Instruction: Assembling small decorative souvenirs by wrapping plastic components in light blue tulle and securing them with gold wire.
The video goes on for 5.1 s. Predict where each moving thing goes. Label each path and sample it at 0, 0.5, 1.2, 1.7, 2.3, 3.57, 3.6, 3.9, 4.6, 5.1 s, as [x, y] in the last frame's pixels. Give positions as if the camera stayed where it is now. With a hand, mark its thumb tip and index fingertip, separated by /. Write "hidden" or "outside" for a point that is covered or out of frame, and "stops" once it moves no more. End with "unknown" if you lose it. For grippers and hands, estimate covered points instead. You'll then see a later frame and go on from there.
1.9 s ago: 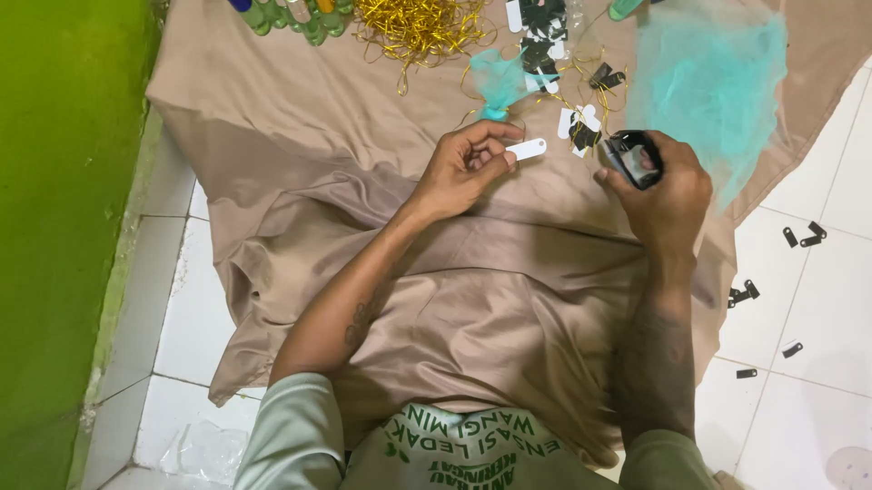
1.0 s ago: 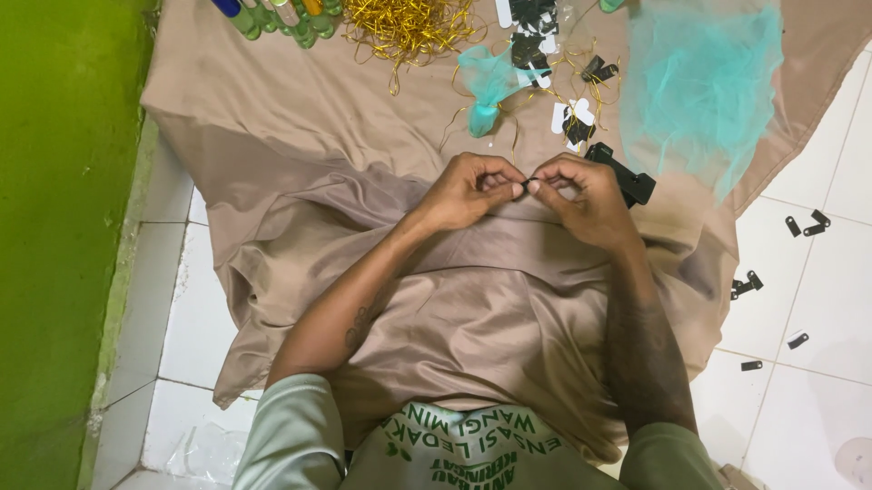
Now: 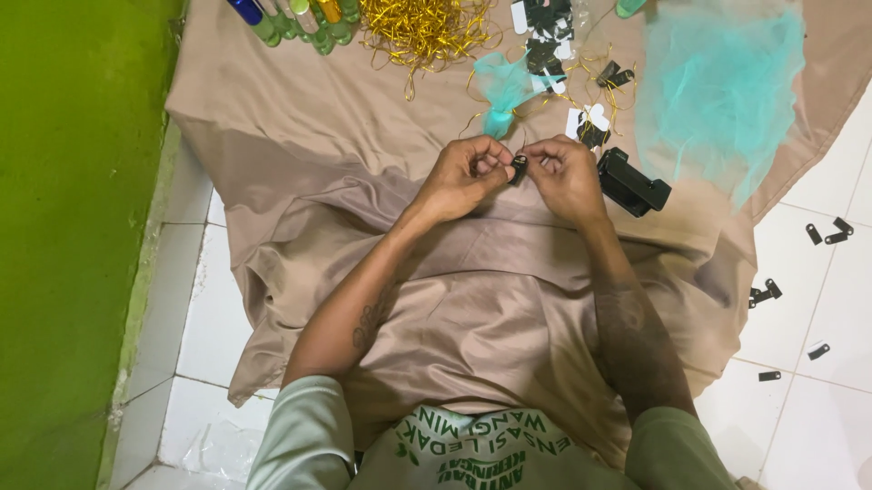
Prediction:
left hand: [504, 176]/[511, 166] [516, 179]/[519, 168] [521, 188]/[523, 177] [518, 184]/[522, 174] [519, 188]/[523, 179] [519, 185]/[523, 176] [518, 185]/[522, 176] [518, 183]/[521, 173] [520, 185]/[524, 174] [515, 171]/[514, 160]
right hand: [529, 160]/[524, 151] [540, 153]/[537, 146] [539, 148]/[538, 144] [539, 148]/[537, 147] [538, 148]/[537, 147] [538, 149]/[535, 147] [537, 150]/[535, 148] [543, 146]/[540, 144] [536, 150]/[533, 149] [530, 157]/[523, 152]

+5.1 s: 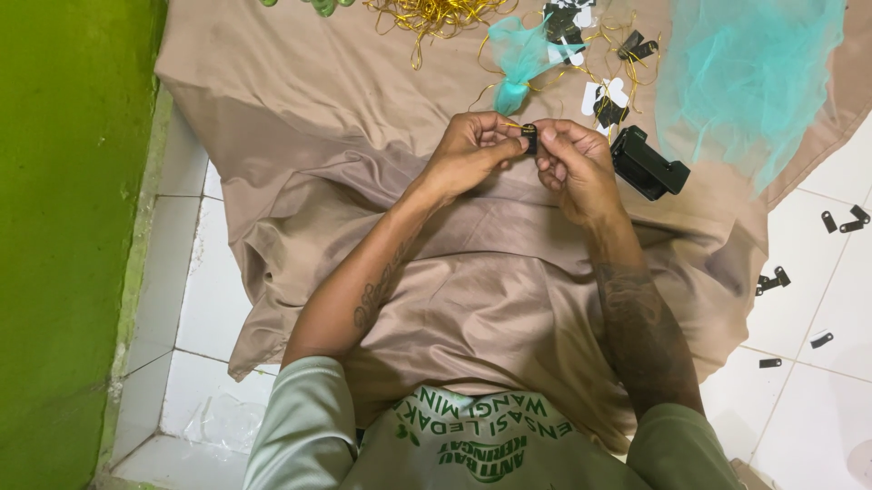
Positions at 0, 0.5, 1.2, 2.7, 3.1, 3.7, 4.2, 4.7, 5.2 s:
small black and white tag: [529, 139] [525, 148] [517, 121] hidden hidden [521, 107] [532, 98] stops
left hand: [527, 147]/[526, 135] [511, 138]/[518, 134] [494, 117]/[493, 118] [515, 118]/[508, 118] [503, 114]/[508, 126] [480, 86]/[484, 80] [430, 64]/[434, 64] [406, 53]/[410, 51] [406, 53]/[409, 56]
right hand: [543, 133]/[536, 127] [525, 138]/[534, 114] [539, 127]/[554, 99] [549, 112]/[556, 95] [523, 127]/[529, 125] [559, 114]/[562, 118] [593, 116]/[595, 123] [599, 118]/[601, 126] [608, 123]/[610, 130]

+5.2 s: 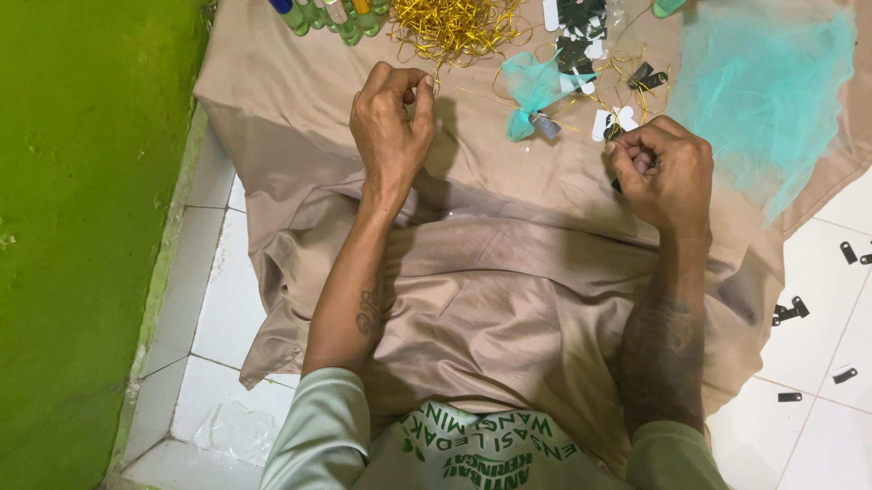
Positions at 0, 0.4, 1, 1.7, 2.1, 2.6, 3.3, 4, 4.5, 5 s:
small black and white tag: [546, 127] [545, 126] [541, 123] [552, 130] [565, 137] [561, 135] [551, 137] hidden hidden hidden
blue tulle bundle tied with gold wire: [530, 95] [531, 94] [529, 94] [534, 102] [544, 112] [555, 112] [558, 105] stops
left hand: [423, 80]/[426, 83] [437, 108]/[428, 72] [510, 122]/[515, 118] [510, 130]/[515, 129] [516, 132]/[520, 132] [538, 148]/[541, 128] [550, 145]/[550, 133] [552, 143]/[559, 133] [547, 137]/[555, 126] [548, 138]/[561, 129]
right hand: [617, 149]/[619, 155] [610, 157]/[605, 143] [556, 128]/[553, 120] [580, 125]/[573, 127] [591, 137]/[585, 145] [566, 149]/[561, 147] [561, 148]/[556, 140] [563, 140]/[561, 134] [561, 135]/[556, 135] [560, 136]/[563, 121]

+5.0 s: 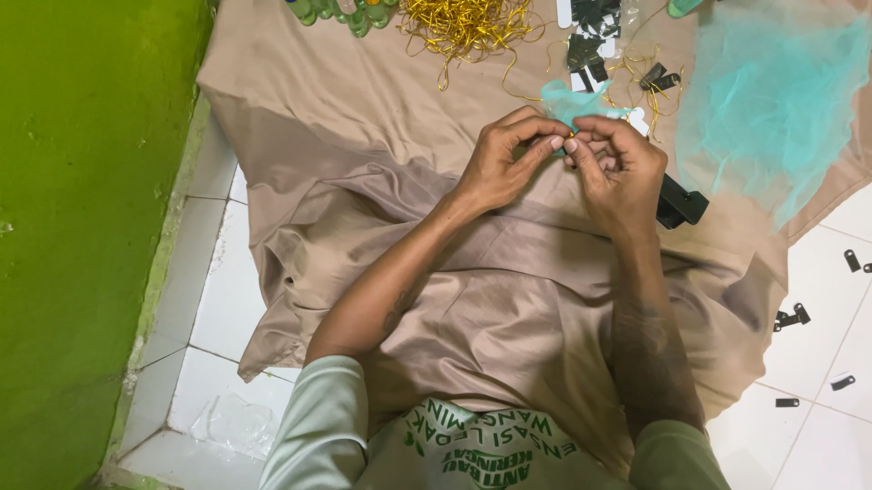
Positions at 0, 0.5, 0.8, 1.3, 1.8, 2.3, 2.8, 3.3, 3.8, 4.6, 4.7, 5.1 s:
small black and white tag: hidden hidden [563, 158] hidden hidden hidden [559, 146] hidden hidden [571, 144] [570, 146] [558, 141]
blue tulle bundle tied with gold wire: [574, 108] [577, 105] [572, 109] [573, 105] [571, 108] [567, 109] [569, 107] [556, 104] [550, 108] [553, 125] [554, 125] [541, 129]
left hand: [560, 139]/[573, 130] [560, 138]/[575, 128] [559, 137]/[566, 133] [560, 137]/[567, 131] [561, 141]/[566, 131] [560, 141]/[561, 130] [559, 139]/[565, 132] [567, 147]/[577, 146] [568, 151]/[575, 156] [563, 131]/[566, 126] [563, 134]/[567, 126] [555, 126]/[546, 126]
right hand: [571, 137]/[575, 122] [571, 137]/[572, 132] [572, 140]/[577, 133] [571, 139]/[572, 133] [563, 147]/[573, 133] [563, 145]/[570, 135] [573, 137]/[577, 133] [581, 128]/[585, 125] [583, 127]/[586, 125] [588, 128]/[597, 128] [584, 126]/[591, 127] [571, 135]/[566, 124]

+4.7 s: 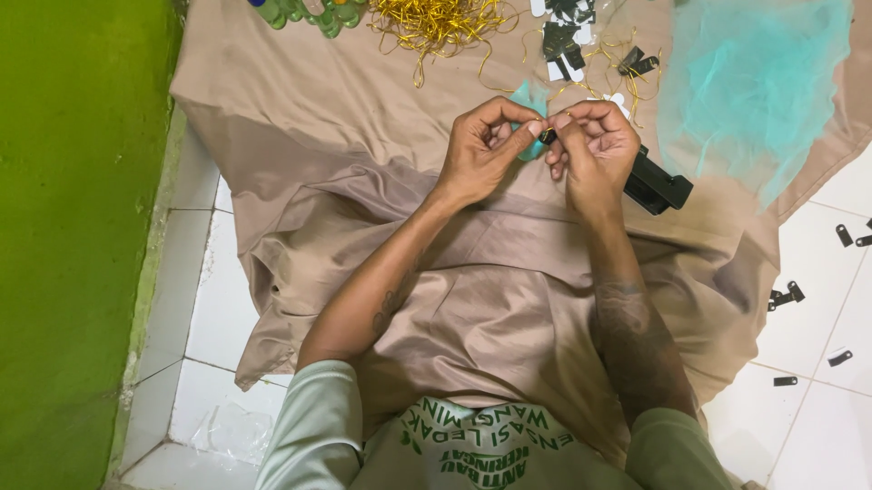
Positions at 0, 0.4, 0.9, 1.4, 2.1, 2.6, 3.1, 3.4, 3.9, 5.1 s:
small black and white tag: [548, 136] [535, 131] hidden hidden hidden hidden hidden hidden hidden [535, 155]
left hand: [539, 124]/[542, 116] [530, 117]/[521, 117] [538, 127]/[546, 122] [533, 129]/[541, 124] [532, 133]/[540, 127] [535, 139]/[545, 140] [536, 142]/[543, 143] [538, 137]/[546, 132] [531, 134]/[542, 129] [537, 139]/[542, 131]
right hand: [561, 115]/[569, 115] [547, 125]/[542, 114] [547, 132]/[548, 114] [544, 138]/[547, 130] [544, 141]/[545, 131] [539, 151]/[547, 142] [540, 147]/[549, 140] [541, 148]/[547, 134] [540, 142]/[564, 108] [540, 154]/[552, 122]

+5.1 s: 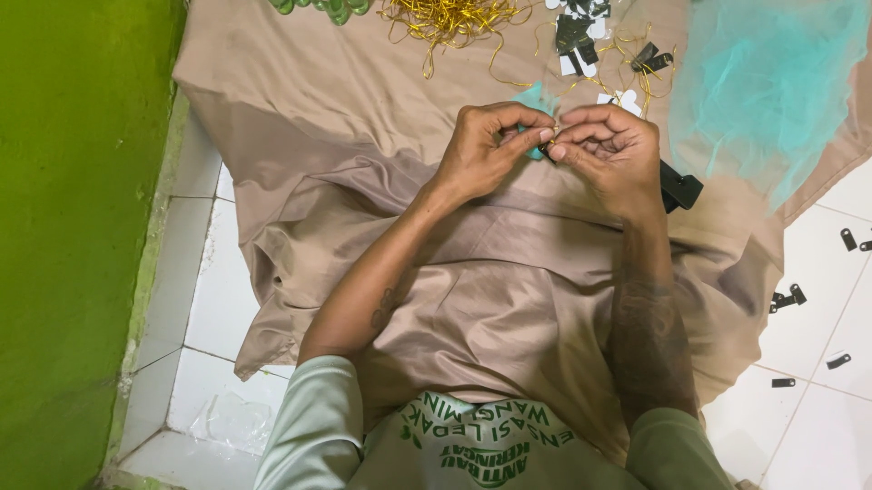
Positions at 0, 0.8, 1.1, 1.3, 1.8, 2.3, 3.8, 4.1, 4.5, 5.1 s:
small black and white tag: [546, 150] [549, 164] [548, 159] [548, 158] [548, 155] [556, 158] hidden [549, 154] [553, 157] [553, 167]
left hand: [550, 134]/[556, 126] [548, 149]/[555, 143] [547, 146]/[553, 138] [550, 165]/[553, 139] [549, 136]/[555, 133] [554, 143]/[565, 132] [546, 140]/[550, 133] [545, 148]/[549, 139] [549, 139]/[556, 139] [553, 145]/[555, 149]
right hand: [551, 149]/[564, 117] [550, 152]/[560, 131] [546, 143]/[553, 138] [555, 140]/[563, 135] [556, 139]/[558, 136] [558, 139]/[562, 136] [553, 139]/[554, 139] [557, 141]/[553, 144] [556, 144]/[563, 137] [564, 145]/[561, 139]

